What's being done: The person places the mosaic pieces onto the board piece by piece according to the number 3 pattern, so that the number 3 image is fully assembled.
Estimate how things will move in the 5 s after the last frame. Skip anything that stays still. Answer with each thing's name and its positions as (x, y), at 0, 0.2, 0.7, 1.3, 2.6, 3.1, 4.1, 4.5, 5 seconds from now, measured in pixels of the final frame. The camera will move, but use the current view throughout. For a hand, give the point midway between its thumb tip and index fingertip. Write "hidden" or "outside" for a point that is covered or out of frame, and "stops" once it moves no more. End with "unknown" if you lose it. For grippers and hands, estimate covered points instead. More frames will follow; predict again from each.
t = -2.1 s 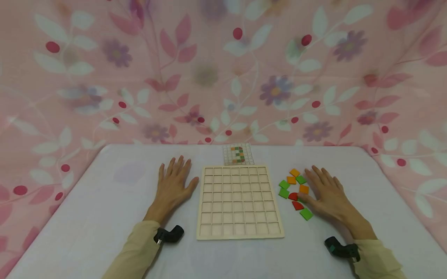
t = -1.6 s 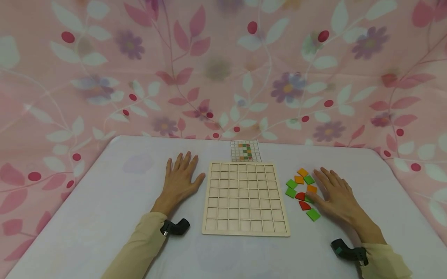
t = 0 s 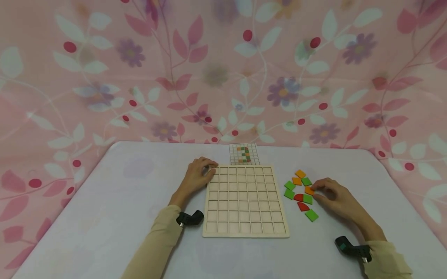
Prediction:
orange square tile: (309, 191) (309, 190) (310, 190) (304, 186) (277, 181) (266, 178) (244, 175) (238, 176) (234, 177)
right hand: (313, 195) (312, 195) (313, 194) (305, 190) (276, 183) (265, 180) (242, 176) (236, 177) (233, 178)

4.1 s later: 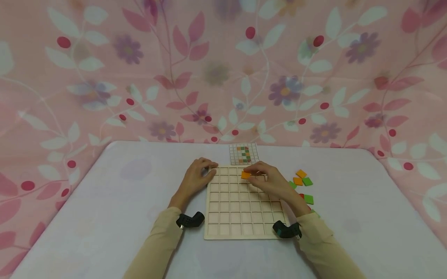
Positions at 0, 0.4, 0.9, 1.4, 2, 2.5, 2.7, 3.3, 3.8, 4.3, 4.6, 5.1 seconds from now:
orange square tile: (246, 175) (239, 177) (235, 178) stops
right hand: (244, 176) (238, 177) (234, 178) (233, 179) (232, 180) (232, 180) (232, 180) (232, 179) (237, 178) (248, 176) (256, 176) (270, 176)

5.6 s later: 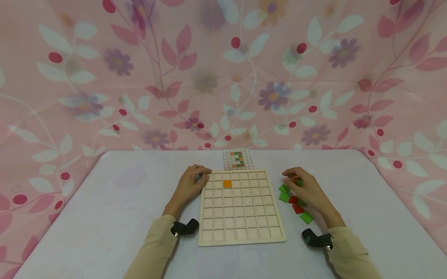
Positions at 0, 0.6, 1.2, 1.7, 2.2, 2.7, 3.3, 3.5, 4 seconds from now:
right hand: (283, 179) (298, 181) (300, 185) (299, 186) (299, 186) (299, 185) (299, 184) (300, 184) (301, 180)

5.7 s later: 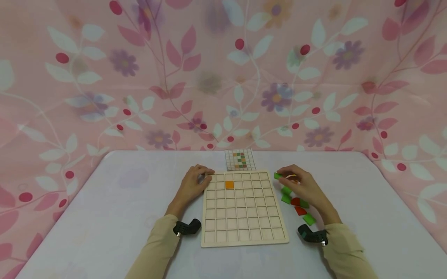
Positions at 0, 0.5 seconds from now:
green square tile: (278, 176) (268, 177)
right hand: (278, 178) (268, 179)

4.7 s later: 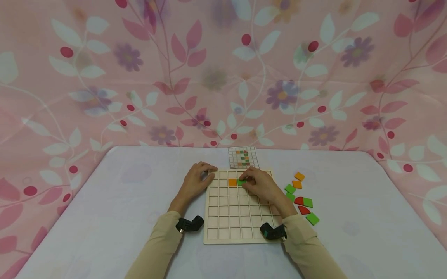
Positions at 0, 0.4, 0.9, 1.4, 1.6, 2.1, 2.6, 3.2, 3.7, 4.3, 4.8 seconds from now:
right hand: (239, 184) (239, 183) (240, 184) (242, 185) (244, 186) (257, 186) (269, 190) (286, 197) (295, 207) (300, 214) (301, 214)

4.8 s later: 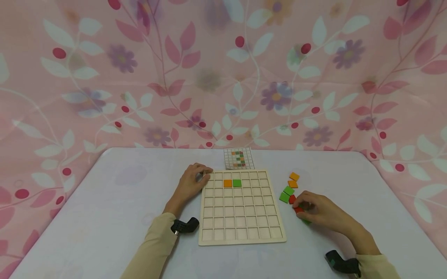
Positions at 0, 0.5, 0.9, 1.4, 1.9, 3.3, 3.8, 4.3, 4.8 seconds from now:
red quarter-circle tile: (298, 209) (298, 210) (298, 210) (296, 207) (294, 201) (284, 187) (272, 183) (257, 181) (249, 182)
right hand: (295, 214) (294, 215) (294, 215) (292, 212) (290, 206) (279, 191) (267, 185) (252, 183) (245, 185)

